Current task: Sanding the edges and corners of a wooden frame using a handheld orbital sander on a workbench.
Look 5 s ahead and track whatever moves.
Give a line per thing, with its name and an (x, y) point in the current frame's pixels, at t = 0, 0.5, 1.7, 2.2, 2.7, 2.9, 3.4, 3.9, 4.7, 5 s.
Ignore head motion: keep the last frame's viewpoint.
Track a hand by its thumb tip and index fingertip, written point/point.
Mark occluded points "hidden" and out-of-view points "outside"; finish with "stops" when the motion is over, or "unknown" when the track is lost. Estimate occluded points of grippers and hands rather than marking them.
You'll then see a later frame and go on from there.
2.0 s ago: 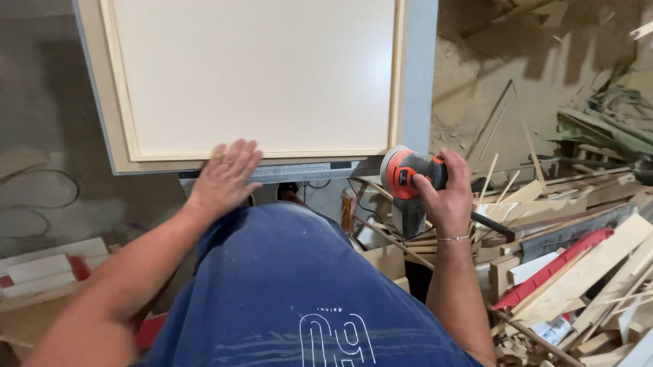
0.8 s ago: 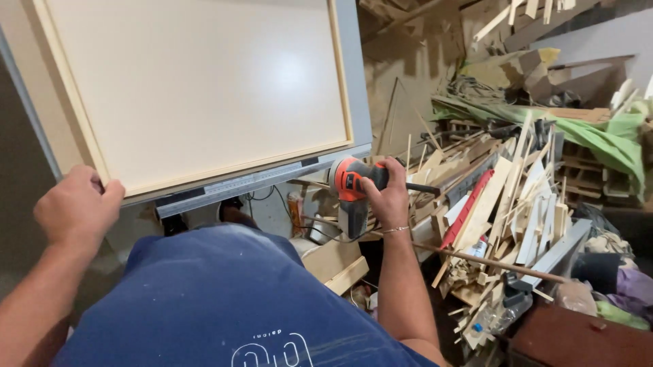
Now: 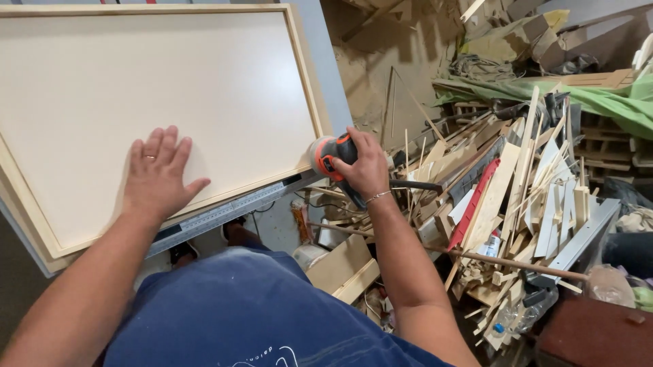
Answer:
orange and black orbital sander: (333, 157) (333, 145) (299, 169) (238, 196) (304, 173) (327, 162) (292, 178) (191, 220) (162, 229) (246, 194)
wooden frame with white panel: (153, 112) (162, 114) (154, 107) (156, 106) (157, 110) (155, 109) (172, 110) (170, 120) (163, 117) (165, 114)
left hand: (207, 179)/(187, 138) (233, 197)/(231, 194) (164, 169)/(131, 112) (171, 160)/(127, 111) (171, 160)/(128, 111) (172, 159)/(129, 110) (90, 185)/(58, 138) (92, 180)/(68, 139) (85, 179)/(61, 136) (86, 178)/(58, 134)
right hand: (336, 161)/(348, 128) (335, 151)/(347, 118) (302, 178)/(315, 143) (236, 211)/(242, 166) (305, 180)/(322, 141) (330, 167)/(349, 130) (295, 185)/(310, 144) (199, 234)/(193, 189) (175, 253)/(156, 203) (247, 205)/(256, 161)

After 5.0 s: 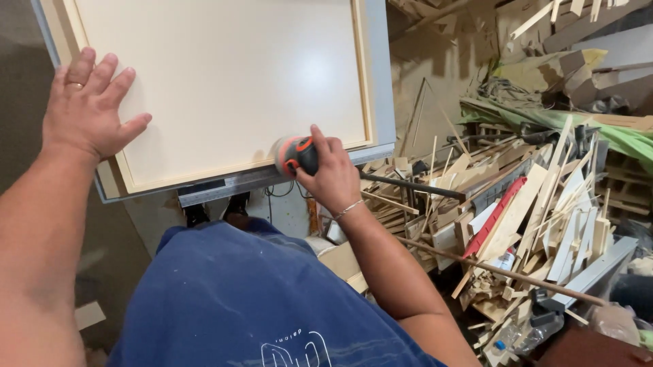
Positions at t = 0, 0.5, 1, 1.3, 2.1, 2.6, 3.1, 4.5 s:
orange and black orbital sander: (297, 157) (358, 147) (258, 168) (180, 186) (82, 183) (114, 190) (120, 192) (233, 172)
wooden frame with white panel: (230, 69) (229, 72) (225, 66) (220, 68) (219, 68) (217, 60) (215, 60) (210, 61)
left hand: (148, 115)/(129, 69) (146, 118)/(125, 70) (143, 117)/(127, 72) (145, 116)/(128, 70) (132, 107)/(135, 73) (132, 109)/(137, 73) (128, 108)/(131, 72) (130, 121)/(132, 74)
right hand: (296, 168)/(312, 127) (360, 153)/(383, 116) (260, 184)/(283, 135) (183, 209)/(198, 152) (102, 214)/(81, 146) (132, 226)/(122, 160) (143, 222)/(124, 163) (234, 187)/(263, 137)

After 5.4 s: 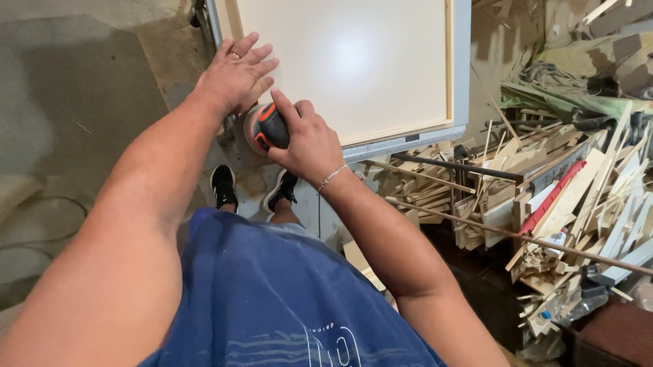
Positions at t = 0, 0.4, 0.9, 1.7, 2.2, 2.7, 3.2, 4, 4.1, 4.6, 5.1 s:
orange and black orbital sander: (266, 128) (273, 158) (371, 142) (294, 159) (384, 133) (457, 128) (430, 127) (386, 139) (403, 135) (465, 125) (480, 116)
left hand: (273, 79)/(276, 61) (276, 102)/(278, 61) (275, 100)/(279, 62) (274, 105)/(275, 62) (273, 103)/(276, 60) (272, 102)/(273, 60) (275, 101)/(272, 59) (339, 95)/(320, 53) stops
right hand: (273, 152)/(274, 93) (283, 184)/(279, 129) (375, 152)/(401, 112) (293, 185)/(299, 133) (382, 146)/(407, 105) (465, 131)/(491, 102) (429, 132)/(454, 98) (377, 147)/(397, 115) (393, 150)/(417, 111) (464, 131)/(487, 101) (482, 121)/(505, 90)

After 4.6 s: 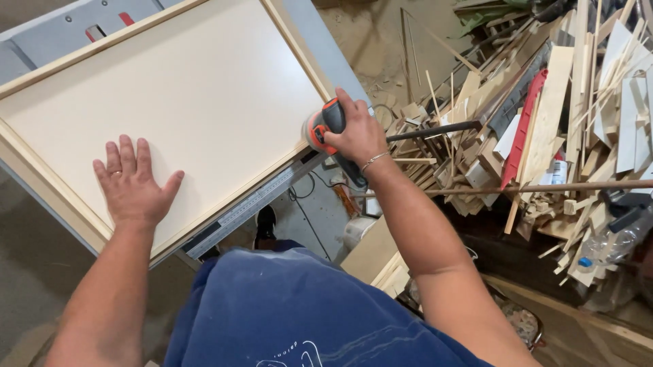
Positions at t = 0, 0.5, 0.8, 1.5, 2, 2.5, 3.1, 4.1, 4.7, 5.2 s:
orange and black orbital sander: (326, 128) (337, 110) (335, 111) (325, 64) (295, 21) (309, 49) (340, 111) outside outside outside
left hand: (179, 172)/(140, 140) (179, 173)/(137, 139) (207, 147)/(176, 116) (257, 127)/(221, 101) (260, 130)/(226, 103) (258, 129)/(223, 100) (258, 128)/(223, 98) (261, 132)/(224, 97) stops
right hand: (326, 136)/(337, 90) (340, 116)/(351, 68) (339, 120)/(346, 70) (334, 79)/(330, 29) (301, 34)/outside (323, 64)/(304, 15) (356, 129)/(346, 84) outside outside outside

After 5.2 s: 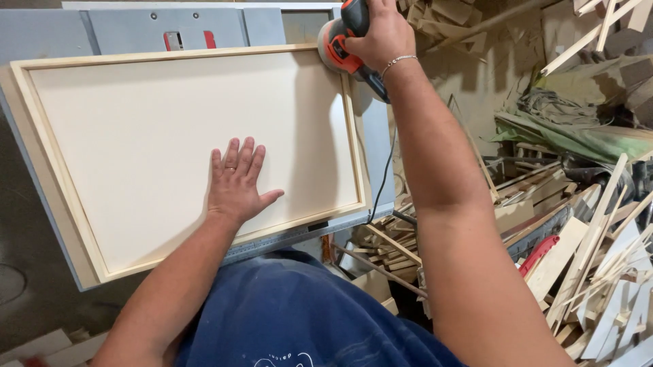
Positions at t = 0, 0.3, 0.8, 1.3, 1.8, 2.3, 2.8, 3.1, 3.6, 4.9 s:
orange and black orbital sander: (343, 41) (352, 68) (354, 65) (321, 40) (332, 36) (355, 82) (362, 124) (362, 85) (340, 38) (353, 93)
wooden frame with white panel: (204, 153) (200, 152) (200, 151) (204, 153) (205, 152) (202, 153) (208, 162) (208, 165) (205, 170) (199, 164)
right hand: (352, 43)/(360, 7) (362, 79)/(365, 23) (361, 73)/(376, 18) (327, 44)/(334, 3) (338, 37)/(351, 2) (363, 95)/(371, 40) (364, 141)/(378, 90) (365, 97)/(382, 43) (342, 40)/outside (355, 108)/(368, 52)

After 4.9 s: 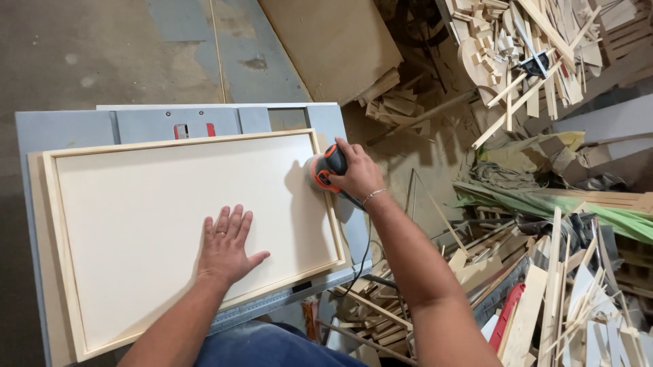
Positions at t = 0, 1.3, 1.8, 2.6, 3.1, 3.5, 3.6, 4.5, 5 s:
orange and black orbital sander: (328, 168) (325, 156) (319, 130) (338, 204) (353, 261) (308, 280) (290, 290) (313, 288) (216, 327)
wooden frame with white panel: (196, 232) (196, 227) (195, 228) (190, 226) (199, 221) (198, 220) (199, 220) (210, 230) (199, 238)
left hand: (268, 253)/(250, 215) (268, 255)/(250, 217) (265, 254)/(247, 214) (266, 254)/(247, 217) (269, 257)/(249, 220) (264, 251)/(247, 219) (261, 248)/(247, 218) (144, 279)/(141, 220) (137, 288)/(135, 227)
right hand: (330, 179)/(337, 139) (325, 162)/(338, 125) (323, 131)/(333, 96) (342, 216)/(348, 177) (358, 278)/(368, 238) (308, 299)/(321, 256) (289, 308)/(301, 262) (315, 305)/(330, 259) (219, 348)/(234, 294)

